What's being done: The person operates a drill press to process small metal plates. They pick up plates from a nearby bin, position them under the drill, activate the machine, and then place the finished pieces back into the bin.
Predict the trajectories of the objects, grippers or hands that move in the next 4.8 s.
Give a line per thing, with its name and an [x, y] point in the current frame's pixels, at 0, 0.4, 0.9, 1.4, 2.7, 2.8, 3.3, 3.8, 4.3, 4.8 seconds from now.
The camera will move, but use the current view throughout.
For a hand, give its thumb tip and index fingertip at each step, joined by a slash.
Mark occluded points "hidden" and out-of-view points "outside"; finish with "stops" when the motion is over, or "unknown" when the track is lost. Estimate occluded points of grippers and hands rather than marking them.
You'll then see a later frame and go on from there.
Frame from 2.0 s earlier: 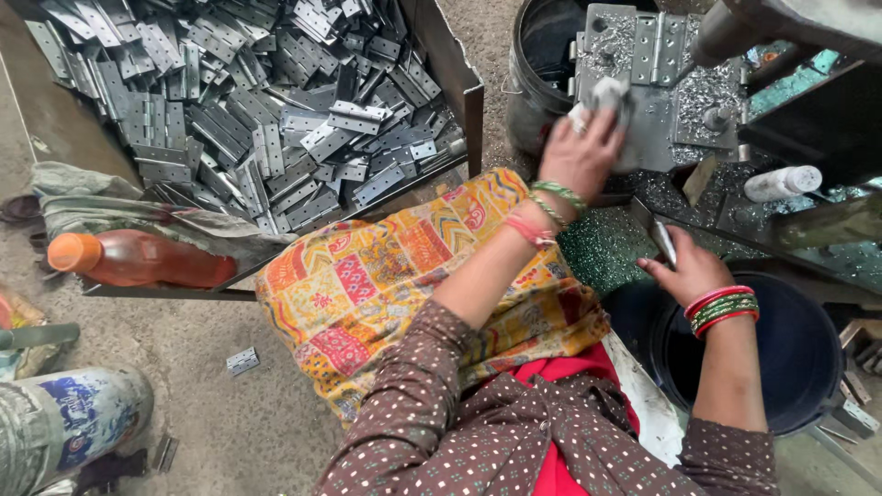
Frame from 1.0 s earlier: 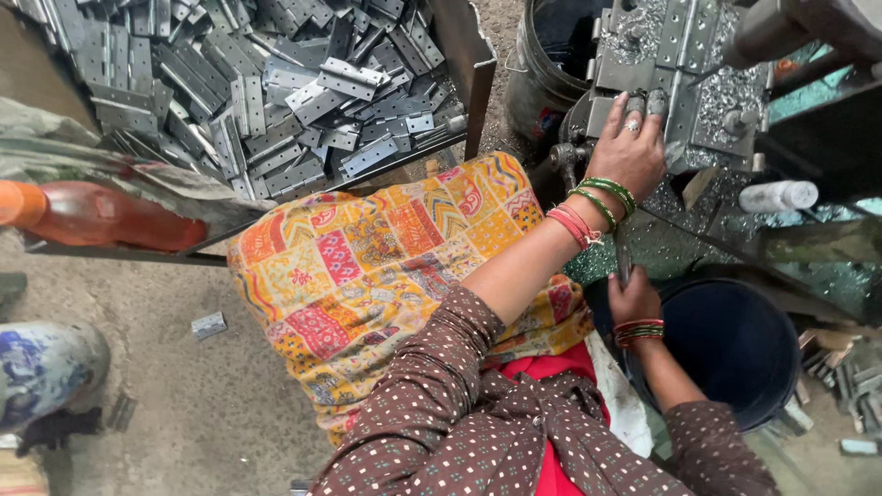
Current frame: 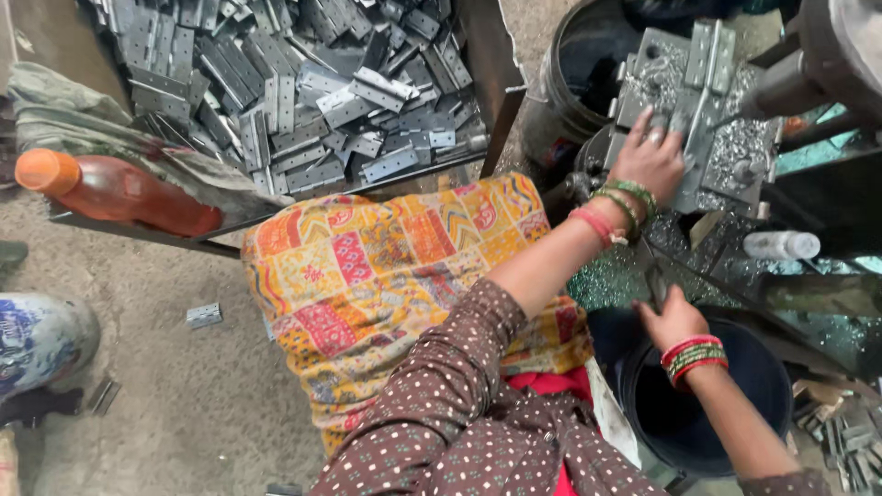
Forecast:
metal drill press lever: [653, 280] [626, 282] [621, 292] [647, 280] [654, 282] [652, 283] [622, 275] [618, 283] [637, 288] [631, 283]
steel hinge with holes: [693, 124] [698, 98] [694, 102] [671, 132] [678, 160] [676, 152] [676, 144] [672, 142] [666, 139] [674, 135]
left hand: [668, 169]/[661, 165] [666, 160]/[663, 150] [667, 153]/[667, 143] [649, 189]/[647, 174] [662, 196]/[663, 166] [662, 188]/[662, 162] [656, 186]/[653, 165] [654, 182]/[654, 158] [659, 176]/[654, 161] [658, 173]/[652, 161]
right hand: [632, 313]/[662, 313] [610, 304]/[630, 304] [613, 308]/[632, 308] [665, 288]/[681, 284] [674, 287]/[680, 288] [676, 288]/[681, 287] [617, 290]/[620, 305] [605, 296]/[619, 304] [623, 301]/[643, 305] [612, 298]/[634, 305]

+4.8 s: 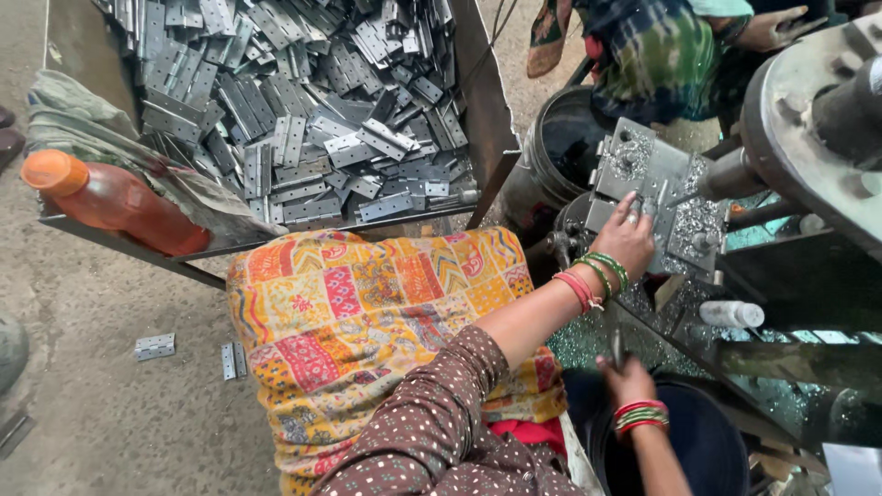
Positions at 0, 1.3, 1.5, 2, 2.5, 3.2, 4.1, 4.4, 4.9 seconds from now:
metal drill press lever: [616, 339] [624, 346] [625, 342] [626, 336] [603, 338] [596, 338] [613, 331] [611, 323] [616, 323]
steel hinge with holes: [659, 204] [665, 203] [667, 198] [669, 194] [665, 188] [655, 186] stops
steel hinge with holes: hidden hidden hidden hidden hidden hidden [312, 149] [311, 158] [374, 177]
left hand: [644, 236]/[639, 225] [649, 235]/[649, 212] [649, 235]/[647, 215] [649, 231]/[644, 218] [646, 231]/[642, 214] [628, 240]/[629, 233] [337, 168]/[338, 156] [337, 169]/[339, 166] [360, 175]/[344, 161]
right hand: [598, 352]/[618, 361] [610, 361]/[633, 370] [610, 361]/[632, 369] [610, 357]/[632, 367] [594, 355]/[610, 359] [584, 354]/[605, 356] [609, 363]/[636, 370] [607, 354]/[634, 361] [610, 350]/[636, 361]

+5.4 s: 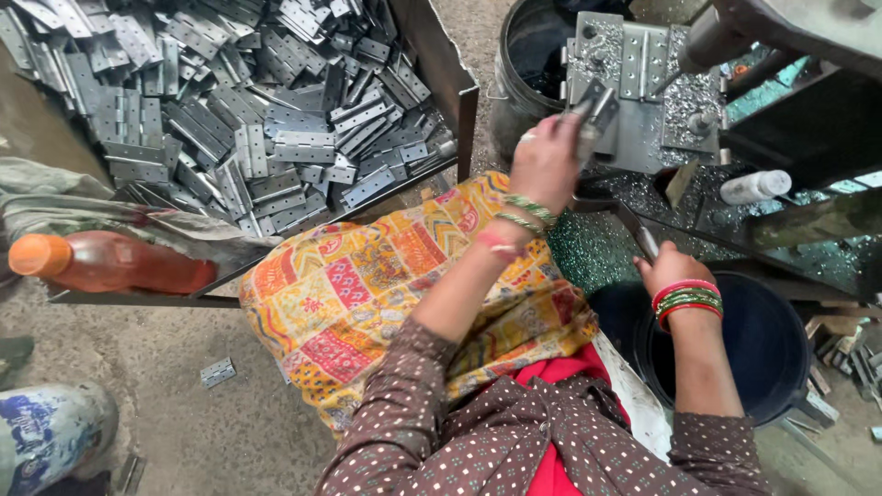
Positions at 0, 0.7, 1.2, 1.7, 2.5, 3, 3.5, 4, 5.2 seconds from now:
metal drill press lever: [638, 231] [630, 243] [613, 255] [611, 258] [624, 250] [614, 260] [620, 259] [632, 234] [635, 245]
steel hinge with holes: [644, 65] [644, 65] [644, 48] [638, 40] hidden hidden hidden hidden hidden
steel hinge with holes: [593, 110] [632, 125] [640, 113] [639, 105] [640, 78] [642, 87] [644, 66] [640, 92] [634, 136]
left hand: [566, 146]/[572, 115] [623, 160]/[621, 135] [624, 162]/[622, 144] [621, 144]/[622, 128] [626, 126]/[625, 109] [622, 133]/[622, 115] [624, 115]/[622, 110] [628, 149]/[624, 141] [629, 178]/[619, 150]
right hand: [635, 259]/[664, 259] [626, 269]/[653, 270] [602, 279]/[623, 274] [604, 277]/[623, 276] [617, 272]/[636, 274] [603, 275]/[619, 277] [610, 273]/[630, 276] [640, 257]/[664, 245] [650, 253]/[664, 243]

